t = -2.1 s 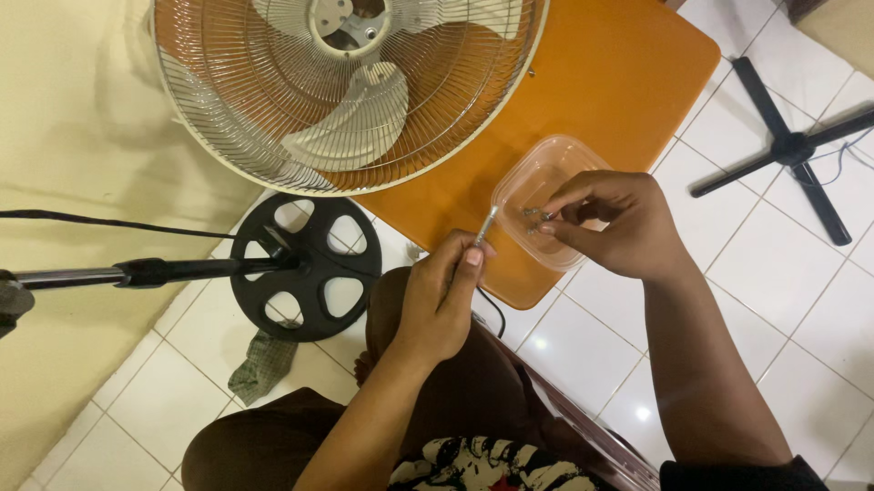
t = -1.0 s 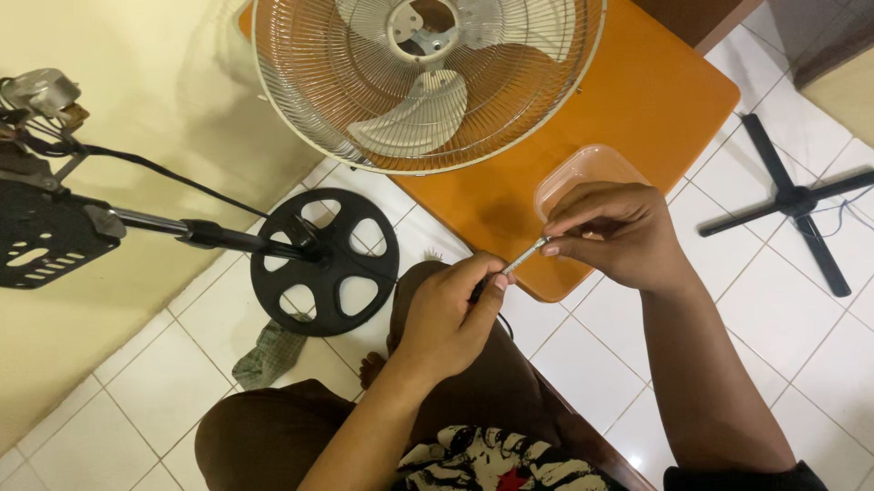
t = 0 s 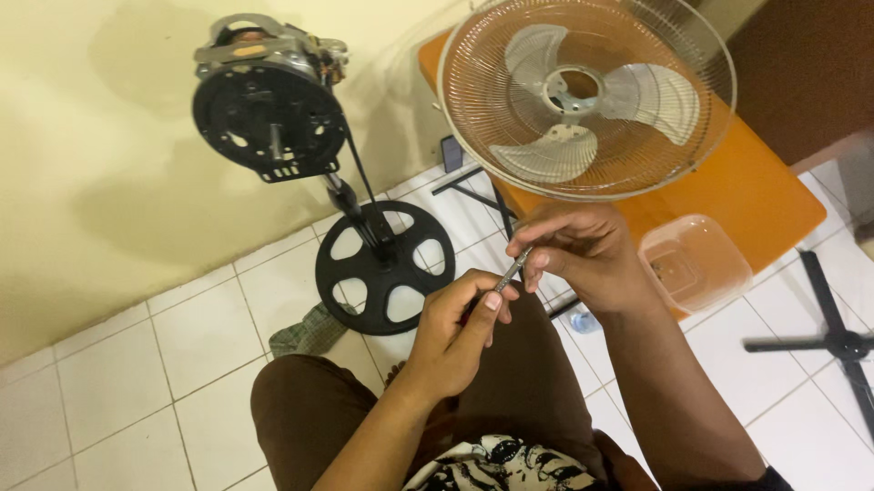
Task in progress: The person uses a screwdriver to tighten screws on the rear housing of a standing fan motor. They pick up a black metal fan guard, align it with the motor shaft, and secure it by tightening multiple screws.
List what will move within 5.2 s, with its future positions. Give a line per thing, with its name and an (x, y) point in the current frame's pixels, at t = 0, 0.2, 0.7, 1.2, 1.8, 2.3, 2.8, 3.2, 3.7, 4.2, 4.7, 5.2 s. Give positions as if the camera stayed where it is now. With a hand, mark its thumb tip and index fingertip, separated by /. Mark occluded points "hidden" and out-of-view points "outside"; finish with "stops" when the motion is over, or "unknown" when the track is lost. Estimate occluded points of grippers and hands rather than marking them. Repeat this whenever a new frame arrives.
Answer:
red and black screwdriver: (497, 288) (456, 290) (383, 294) (352, 292) (319, 276) (298, 265) (297, 263) (298, 264) (300, 265) (303, 265) (299, 252) (302, 232)
small metal screw: (529, 250) (482, 248) (399, 247) (363, 246) (325, 226) (301, 217) (300, 218) (302, 221) (303, 223) (306, 224) (301, 207) (302, 185)
fan motor head with round black plate: (269, 120) (269, 120) (269, 120) (269, 120) (269, 120) (279, 111) (273, 103) (272, 97) (269, 90) stops
left hand: (496, 294)/(513, 297) (455, 298)/(474, 298) (381, 304)/(403, 301) (352, 303)/(372, 296) (316, 287)/(339, 278) (296, 276)/(319, 267) (294, 274)/(319, 268) (295, 276)/(318, 268) (298, 278)/(320, 269) (302, 278)/(326, 271) (298, 262)/(320, 257) (302, 242)/(323, 238)
right hand: (535, 258)/(527, 237) (491, 260)/(476, 242) (410, 266)/(387, 241) (377, 266)/(346, 230) (340, 172)/(322, 100) (305, 144)/(242, 68) (302, 139)/(241, 72) (304, 126)/(249, 59) (305, 110)/(239, 50) (303, 108)/(242, 39) (304, 106)/(246, 39) (305, 105)/(249, 40)

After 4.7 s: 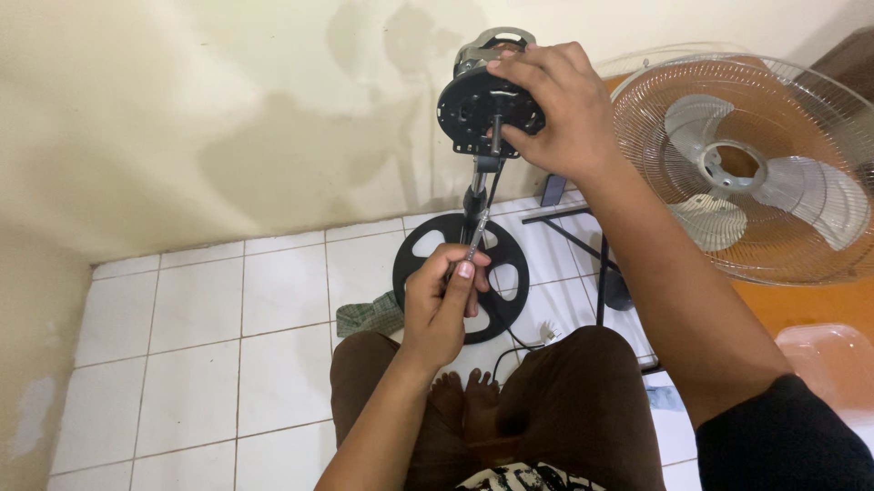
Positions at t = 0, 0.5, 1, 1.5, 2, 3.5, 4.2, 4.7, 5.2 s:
red and black screwdriver: (470, 254) (469, 236) (469, 229) (468, 229) (469, 227) (469, 193) (451, 189) (447, 189) (449, 170)
small metal screw: (485, 214) (484, 195) (482, 191) (481, 190) (481, 189) (485, 146) (465, 142) (457, 147) (460, 124)
left hand: (468, 262)/(485, 263) (468, 245)/(483, 247) (468, 237)/(481, 238) (469, 237)/(481, 238) (468, 236)/(481, 238) (468, 205)/(483, 206) (450, 196)/(465, 199) (448, 195)/(459, 199) (448, 176)/(461, 179)

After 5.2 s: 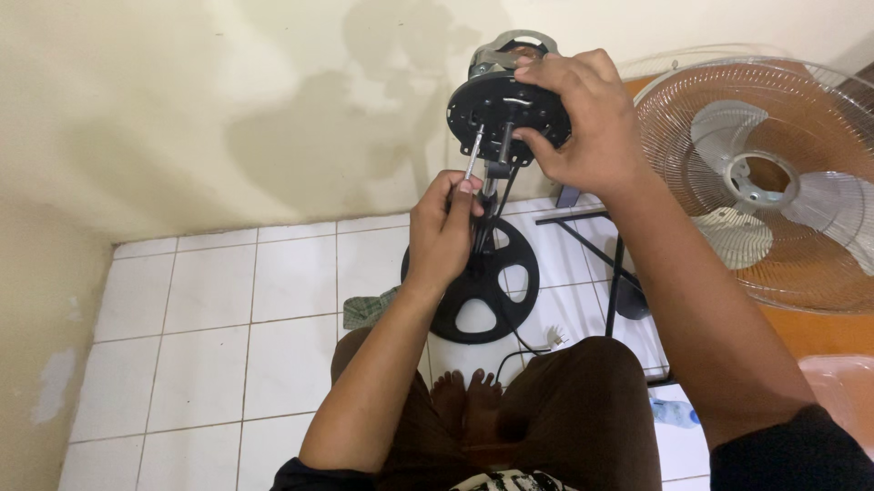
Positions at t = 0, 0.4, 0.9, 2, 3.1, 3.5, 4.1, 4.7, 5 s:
red and black screwdriver: (467, 176) (467, 166) (468, 159) (466, 155) (460, 151) (451, 170) (441, 176) (434, 176) (438, 170)
small metal screw: (481, 130) (482, 117) (485, 110) stops
left hand: (466, 183)/(479, 186) (467, 171)/(480, 175) (470, 165)/(482, 171) (465, 161)/(478, 169) (461, 183)/(459, 141) (450, 192)/(460, 141) (443, 185)/(435, 165) (433, 188)/(421, 171) (432, 194)/(429, 169)

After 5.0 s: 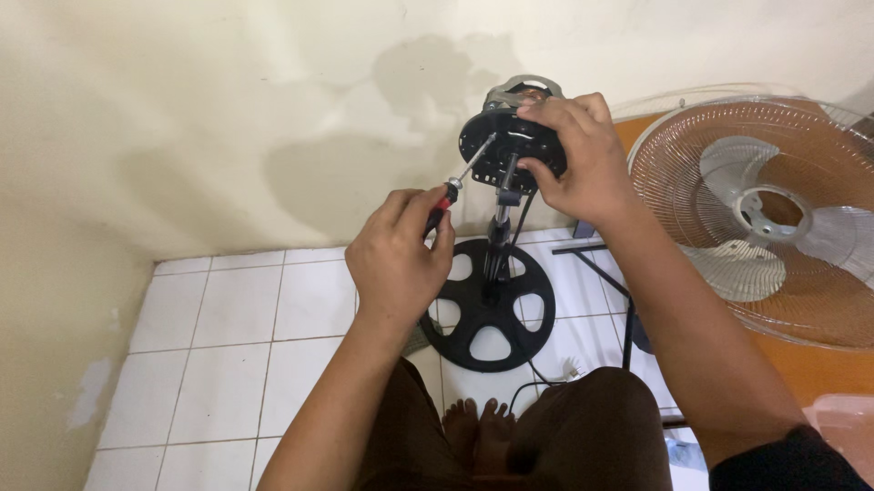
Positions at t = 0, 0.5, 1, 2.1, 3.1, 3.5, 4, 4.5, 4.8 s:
red and black screwdriver: (449, 192) (451, 195) (451, 195) (461, 198) (458, 199) (461, 199) (463, 201) stops
left hand: (443, 215)/(441, 192) (447, 215)/(443, 194) (449, 214)/(443, 195) (459, 221)/(451, 200) (458, 224)/(449, 211) (459, 224)/(454, 212) (463, 224)/(454, 211) (462, 229)/(448, 215) (468, 233)/(461, 209)
right hand: (520, 164)/(525, 111) (526, 162)/(496, 137) (499, 146)/(499, 128) (511, 144)/(504, 110) (507, 147)/(499, 136) (505, 149)/(501, 137) (501, 150)/(493, 112) (503, 144)/(499, 111) (502, 147)/(500, 113)

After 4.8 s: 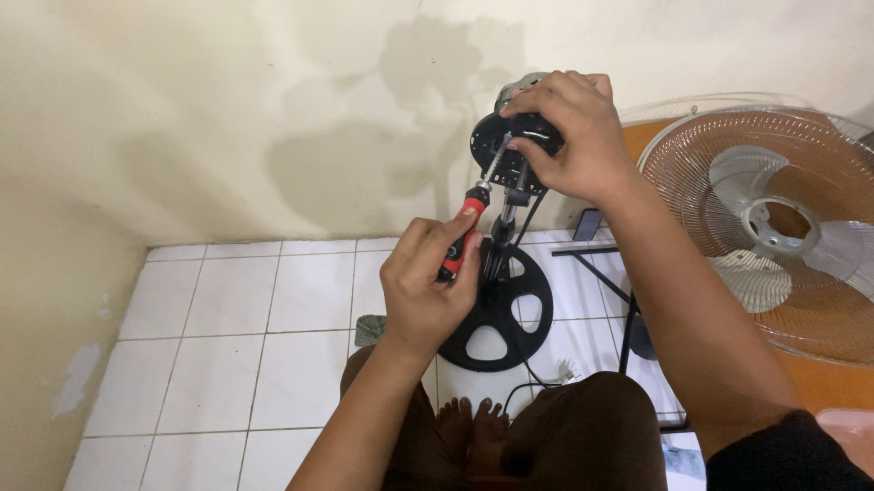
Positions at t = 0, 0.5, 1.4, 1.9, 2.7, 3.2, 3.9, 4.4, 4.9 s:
left hand: (474, 236)/(468, 210) (470, 227)/(458, 218) (463, 236)/(454, 220) (460, 229)/(447, 217) (466, 236)/(457, 212) (472, 235)/(453, 218) (481, 252)/(476, 225) (478, 251)/(453, 227) (464, 247)/(453, 224)
right hand: (510, 149)/(510, 113) (514, 148)/(510, 114) (530, 142)/(504, 115) (529, 137)/(505, 110) (532, 133)/(506, 107) (529, 136)/(504, 108) (530, 134)/(533, 107) stops

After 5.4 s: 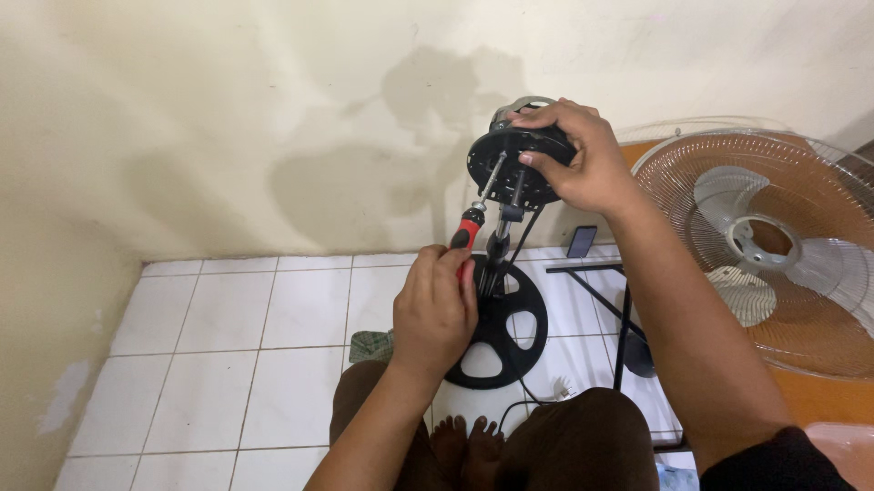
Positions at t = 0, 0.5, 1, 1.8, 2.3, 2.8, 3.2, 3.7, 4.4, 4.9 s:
red and black screwdriver: (472, 218) (463, 221) (471, 220) (461, 217) (456, 216) (465, 213) (453, 218) (459, 215) (473, 218) (458, 216)
left hand: (470, 263)/(461, 249) (445, 250)/(454, 231) (475, 256)/(467, 222) (460, 246)/(450, 209) (449, 228)/(450, 207) (459, 247)/(475, 212) (457, 235)/(443, 220) (461, 239)/(446, 227) (478, 261)/(487, 234) (456, 235)/(443, 227)

